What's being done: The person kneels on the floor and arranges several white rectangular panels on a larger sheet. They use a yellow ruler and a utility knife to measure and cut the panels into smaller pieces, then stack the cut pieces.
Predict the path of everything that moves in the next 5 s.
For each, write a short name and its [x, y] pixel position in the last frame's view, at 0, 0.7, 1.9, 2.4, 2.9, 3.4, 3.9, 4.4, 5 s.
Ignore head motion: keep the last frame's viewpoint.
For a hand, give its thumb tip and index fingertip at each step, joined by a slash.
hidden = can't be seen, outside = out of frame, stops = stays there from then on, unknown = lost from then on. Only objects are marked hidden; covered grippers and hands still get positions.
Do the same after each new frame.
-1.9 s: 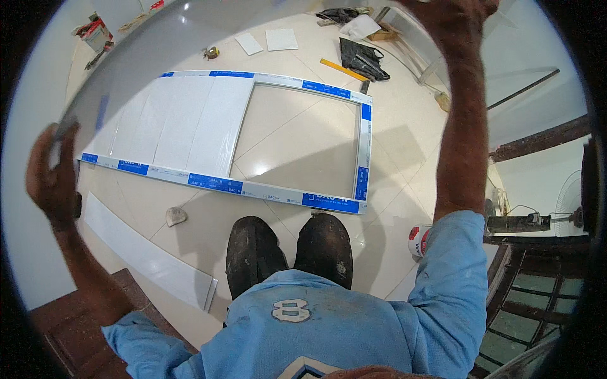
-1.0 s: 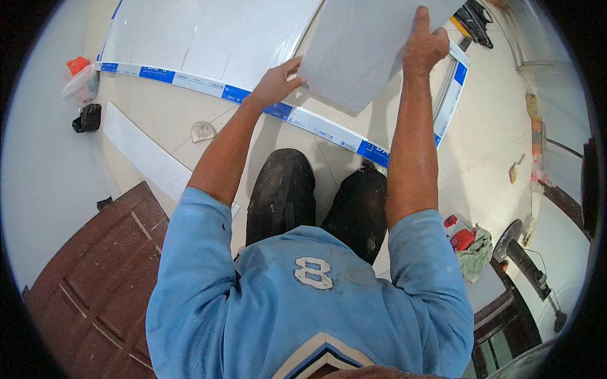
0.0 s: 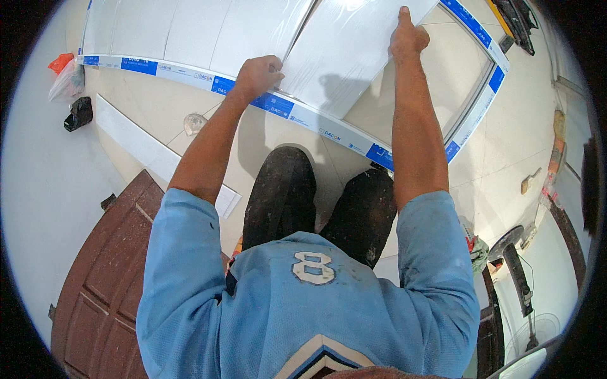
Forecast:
long white plastic panel: [360, 28] outside outside [370, 2] [362, 28] [352, 41] [355, 35] [359, 20] [362, 13]
left hand: [283, 76]/[278, 69] [281, 75]/[286, 55] [323, 84]/[327, 53] [300, 96]/[246, 93] [311, 116]/[254, 96] [305, 116]/[252, 99] [309, 116]/[253, 98] [310, 118]/[255, 98] [316, 116]/[273, 89]
right hand: [403, 11]/[404, 24] [385, 11]/[389, 25] [340, 74]/[354, 78] [373, 63]/[372, 66] [351, 71]/[352, 70] [351, 70]/[352, 72] [353, 66]/[353, 66] [355, 72]/[355, 73] [359, 74]/[356, 72]

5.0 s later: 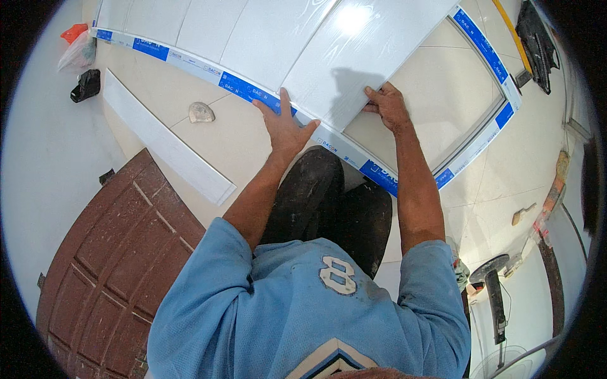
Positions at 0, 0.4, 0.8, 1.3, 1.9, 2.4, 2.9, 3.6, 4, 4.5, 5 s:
long white plastic panel: [379, 28] [394, 2] outside outside stops
yellow try square ruler: [514, 38] [514, 38] [514, 38] [514, 38] [514, 38] [514, 38] [514, 38] [504, 26] [500, 23] [500, 23] [509, 19]
left hand: [318, 124]/[279, 91] [318, 121]/[278, 90] [323, 122]/[282, 93] [314, 122]/[273, 94] [302, 118]/[271, 93] [293, 70]/[267, 45] [416, 16]/outside [408, 34]/outside [403, 38]/outside [408, 39]/[398, 2] [414, 35]/[402, 0]
right hand: [366, 88]/[364, 84] [359, 91]/[360, 88] [370, 76]/[372, 79] [417, 70]/[443, 55] [411, 73]/[450, 48] [512, 70]/[520, 81] [511, 73]/[515, 79] [510, 50]/[514, 40] [506, 41]/[509, 35] [501, 39]/[507, 33] [510, 31]/[515, 29]

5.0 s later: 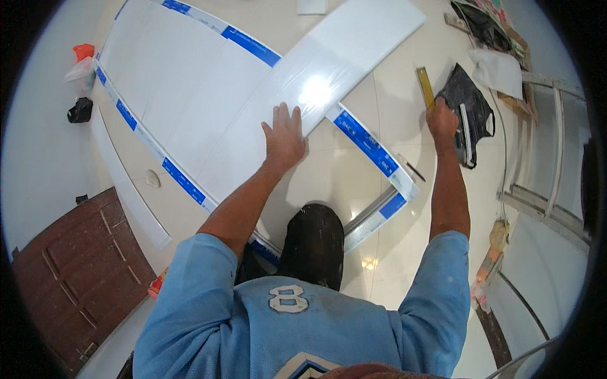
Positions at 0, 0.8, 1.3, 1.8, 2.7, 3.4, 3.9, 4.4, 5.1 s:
yellow try square ruler: [429, 98] [308, 148] [308, 145] [309, 146] [324, 170] [310, 149] stops
black and white marker pen: [413, 169] [413, 169] [409, 166] [407, 166] [350, 132] [378, 119] [368, 121] [356, 124] [353, 124]
left hand: [303, 139]/[295, 108] [308, 138]/[308, 140] [307, 135]/[307, 140] [309, 134]/[304, 146] [322, 140]/[331, 159] [313, 136]/[312, 147] stops
right hand: [431, 111]/[438, 106] [422, 163]/[429, 154] [418, 169]/[420, 162] [416, 175]/[420, 166] [331, 139]/[338, 145] [372, 108]/[358, 117] [363, 112]/[351, 115] [342, 120]/[342, 116] [340, 121]/[340, 117]

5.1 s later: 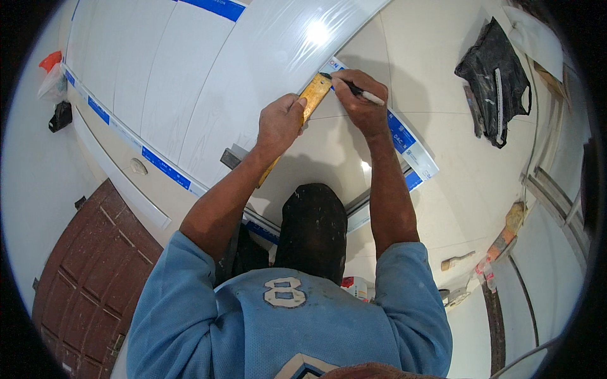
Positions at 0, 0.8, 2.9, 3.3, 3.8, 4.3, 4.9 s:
yellow try square ruler: [298, 119] [265, 57] [270, 63] stops
black and white marker pen: [356, 89] [338, 102] [312, 116] [314, 111] stops
left hand: [303, 100]/[303, 113] [240, 41]/[231, 45] [248, 52]/[226, 30] [261, 56]/[226, 28] stops
right hand: [337, 82]/[337, 77] [315, 98]/[308, 99] [292, 110]/[296, 111] [298, 105]/[298, 106] [300, 105]/[300, 106] [303, 104]/[302, 105] [301, 102]/[299, 101]

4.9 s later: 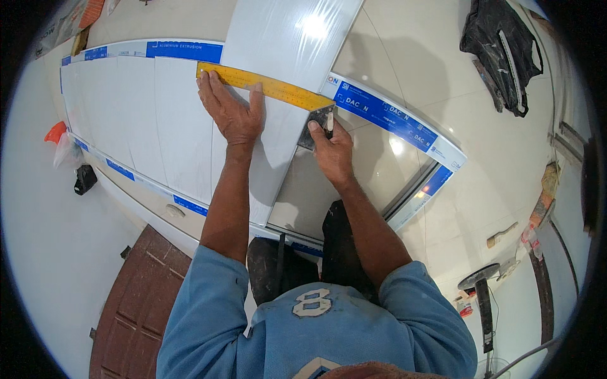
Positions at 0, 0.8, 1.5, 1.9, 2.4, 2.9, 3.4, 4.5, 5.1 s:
yellow try square ruler: [268, 86] [263, 89] [263, 87] [265, 82] [273, 82] [269, 84] [269, 83] [268, 81] [252, 75]
black and white marker pen: [330, 125] [318, 128] [454, 107] stops
dark utility knife: [488, 85] [488, 85] [487, 80] [432, 59] [357, 36] [358, 92] [361, 90] [360, 90] [236, 66]
left hand: [258, 88]/[212, 74] [268, 93]/[208, 74] [274, 92]/[223, 70] [279, 90]/[214, 72] [285, 87]/[220, 68] stops
right hand: [312, 123]/[310, 120] [307, 134]/[316, 130] [481, 83]/[486, 81] [434, 74]/[444, 65] [347, 59]/[361, 60] [336, 108]/[350, 105] [338, 104]/[350, 101] [338, 103]/[354, 104] [258, 73]/[263, 62]

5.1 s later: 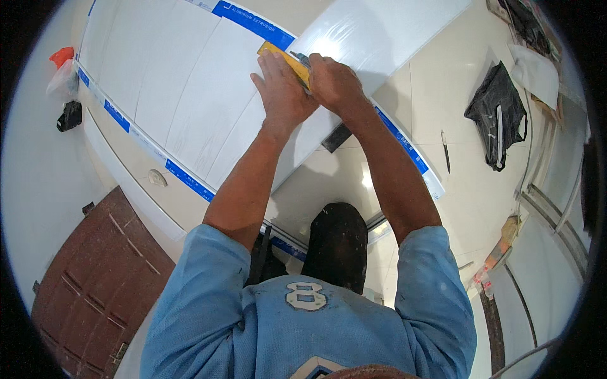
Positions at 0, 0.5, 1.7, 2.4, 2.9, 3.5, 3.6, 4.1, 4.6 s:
long white plastic panel: [332, 64] [332, 64] [332, 64] [332, 64] [332, 64] [332, 64] [332, 64] [352, 65] [393, 337]
yellow try square ruler: [302, 73] [297, 70] [316, 84] [317, 86] [354, 92] [469, 118] [469, 121] [473, 145] [473, 145]
dark utility knife: [305, 61] [299, 57] [367, 115] [376, 123] [402, 130] [474, 165] [471, 165] [476, 177] hidden
left hand: [322, 92]/[275, 54] [326, 94]/[277, 53] [325, 91]/[275, 53] [323, 92]/[273, 54] [299, 82]/[262, 62] [281, 119]/[258, 98] [280, 117]/[258, 95] [291, 102]/[257, 73] [330, 265]/[348, 219]
right hand: [312, 74]/[317, 67] [304, 71]/[312, 69] [374, 126]/[374, 118] [366, 133]/[378, 128] [381, 123]/[382, 124] [462, 160]/[465, 165] [469, 151]/[479, 156] [425, 31]/[421, 42] [505, 22]/[465, 31]

